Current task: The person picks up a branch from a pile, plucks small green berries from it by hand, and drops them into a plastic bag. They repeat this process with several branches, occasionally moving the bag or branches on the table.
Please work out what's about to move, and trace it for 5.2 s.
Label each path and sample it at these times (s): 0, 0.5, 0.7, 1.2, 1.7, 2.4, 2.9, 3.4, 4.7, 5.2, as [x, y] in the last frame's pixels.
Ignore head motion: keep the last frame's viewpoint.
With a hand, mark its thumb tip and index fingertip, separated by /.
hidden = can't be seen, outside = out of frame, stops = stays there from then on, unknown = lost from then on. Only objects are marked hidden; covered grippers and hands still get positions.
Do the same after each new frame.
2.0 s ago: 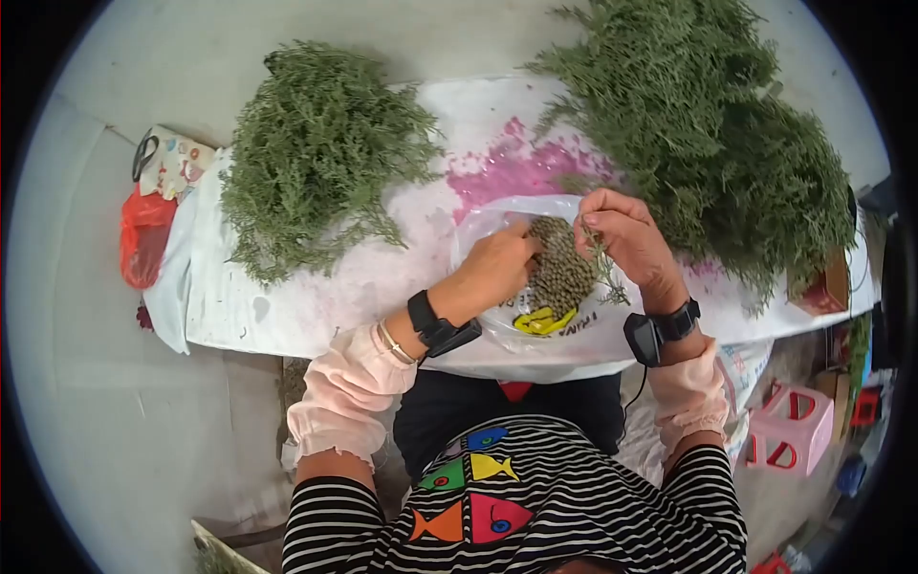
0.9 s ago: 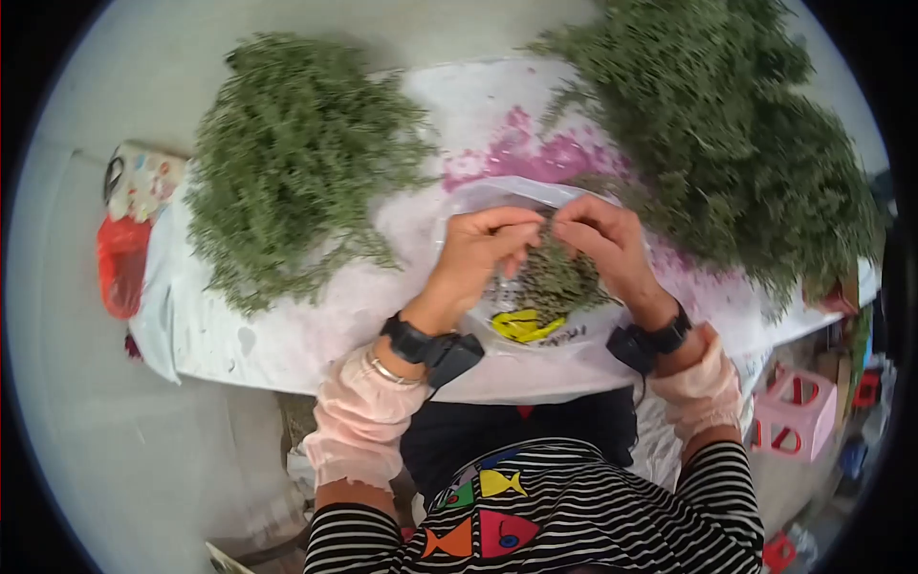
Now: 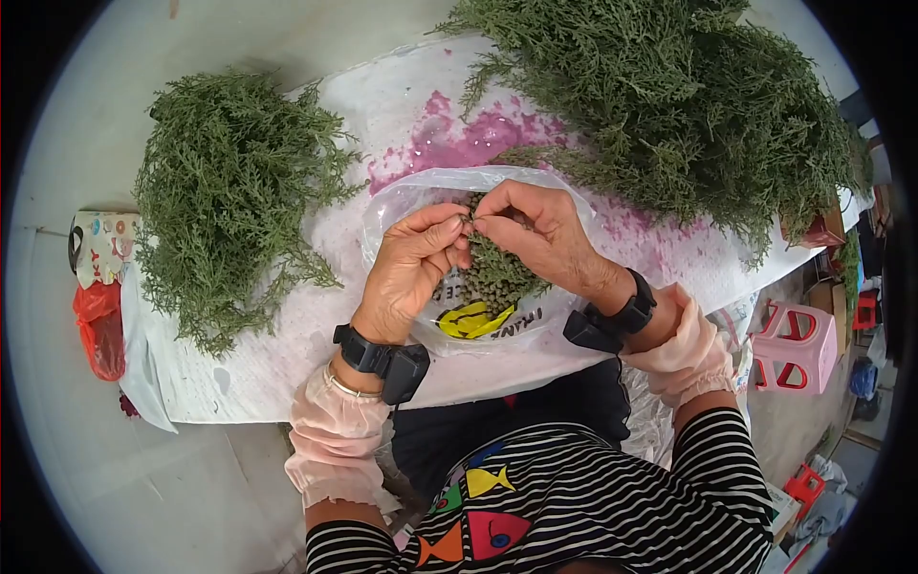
left hand: [449, 220]/[460, 210] [453, 222]/[462, 211] [453, 223]/[463, 213] [453, 220]/[461, 209] [453, 219]/[462, 208] [453, 218]/[464, 209] [459, 222]/[467, 214] [450, 215]/[458, 207] [456, 221]/[464, 213] [467, 225]/[472, 214]

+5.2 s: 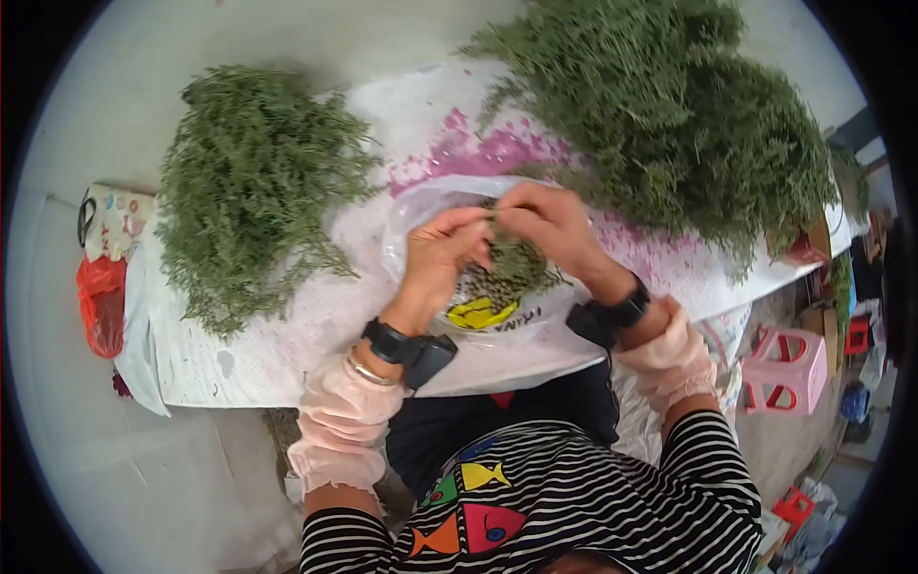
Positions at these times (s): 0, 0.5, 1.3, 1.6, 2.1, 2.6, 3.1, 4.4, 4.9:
small green cypress sprig: [516, 255] [400, 100] hidden hidden hidden hidden hidden hidden hidden
small green cypress sprig: [548, 172] [548, 172] [548, 172] [548, 172] [548, 172] [548, 172] [548, 172] [548, 172] [601, 171]
left hand: [480, 226]/[484, 217] [480, 231]/[489, 222] [429, 317]/[446, 307] [414, 403]/[418, 395] [345, 513]/[351, 505] outside/[354, 571] outside [502, 351]/[510, 336] [526, 231]/[532, 221]
right hand: [507, 214]/[506, 214] [500, 80]/[479, 71] [620, 459]/[616, 447] [570, 497]/[568, 492] [563, 512]/[561, 511] [591, 508]/[586, 508] [600, 472]/[601, 469] [669, 206]/[674, 182] [668, 219]/[673, 198]

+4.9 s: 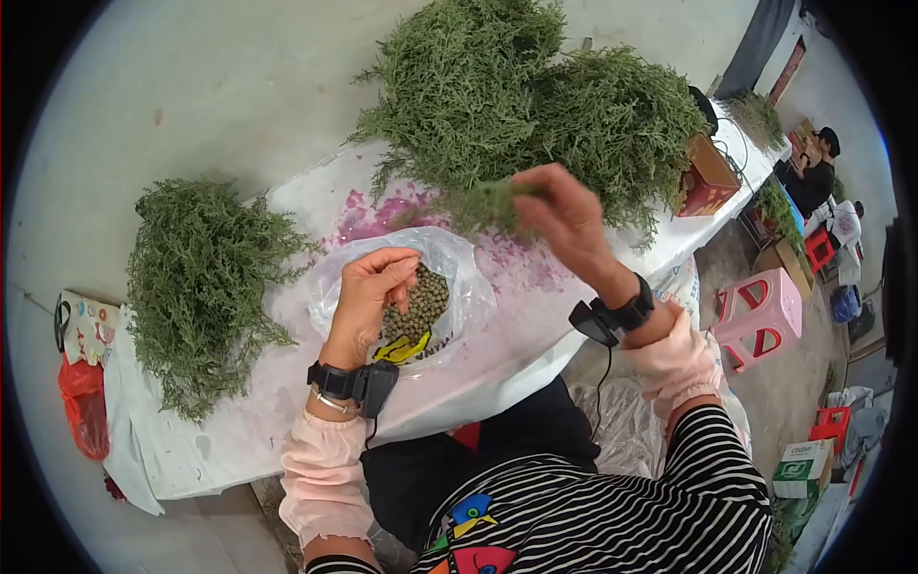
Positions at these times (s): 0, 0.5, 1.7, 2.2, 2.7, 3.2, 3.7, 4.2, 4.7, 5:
small green cypress sprig: [485, 205] [475, 218] [534, 282] [534, 282] [516, 258] [462, 215] [430, 212] [418, 232] [409, 230] [424, 242]
large pile of green branches: [524, 112] [524, 112] [513, 112] [498, 119] [492, 132] stops
left hand: [409, 264]/[415, 256] [478, 259]/[475, 224] [391, 108]/[390, 100] [374, 129]/[375, 80] [392, 188]/[390, 167] [424, 237]/[429, 220] [426, 250]/[434, 249] [415, 261]/[419, 266] [408, 255]/[410, 259] [417, 266]/[417, 264]
right hand: [514, 210]/[512, 192] [509, 195]/[503, 189] [478, 147]/[456, 115] [509, 152]/[485, 131] [535, 277]/[528, 248] [480, 208]/[467, 190] [438, 207]/[433, 190] [523, 159]/[524, 150] [453, 187]/[459, 160] [425, 179]/[411, 179]

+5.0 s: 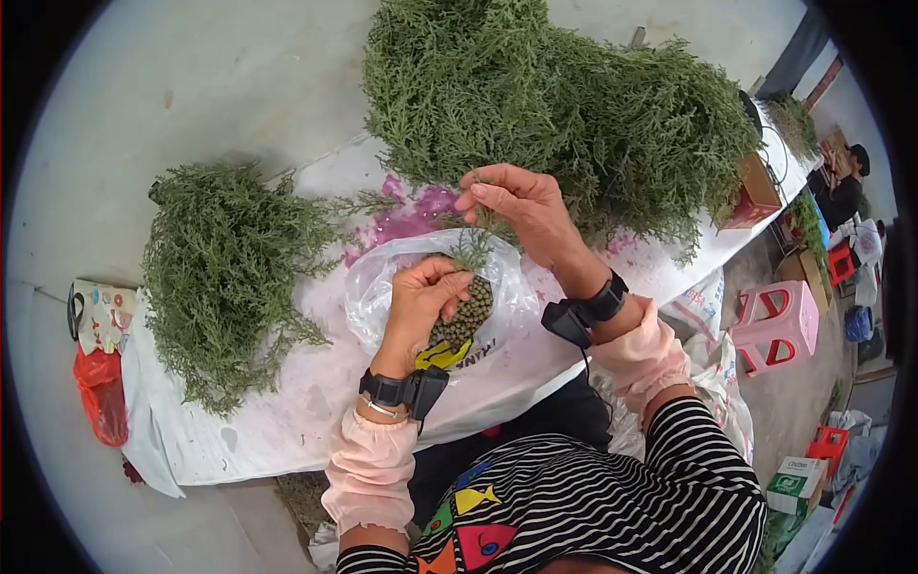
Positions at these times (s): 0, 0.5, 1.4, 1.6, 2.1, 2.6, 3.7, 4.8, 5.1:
small green cypress sprig: [472, 250] [491, 246] [462, 278] [465, 279] [461, 261] [465, 281] [459, 276] stops
left hand: [464, 275]/[463, 272] [406, 250]/[407, 245] [405, 249]/[408, 237] [405, 249]/[409, 237] [416, 251]/[422, 243] [412, 250]/[417, 245] [412, 252]/[424, 239] stops
right hand: [481, 188]/[463, 184] [459, 197]/[440, 202] [439, 232]/[428, 238] [440, 236]/[432, 239] [438, 248]/[442, 238] [439, 241]/[430, 238] [444, 243]/[441, 238] stops

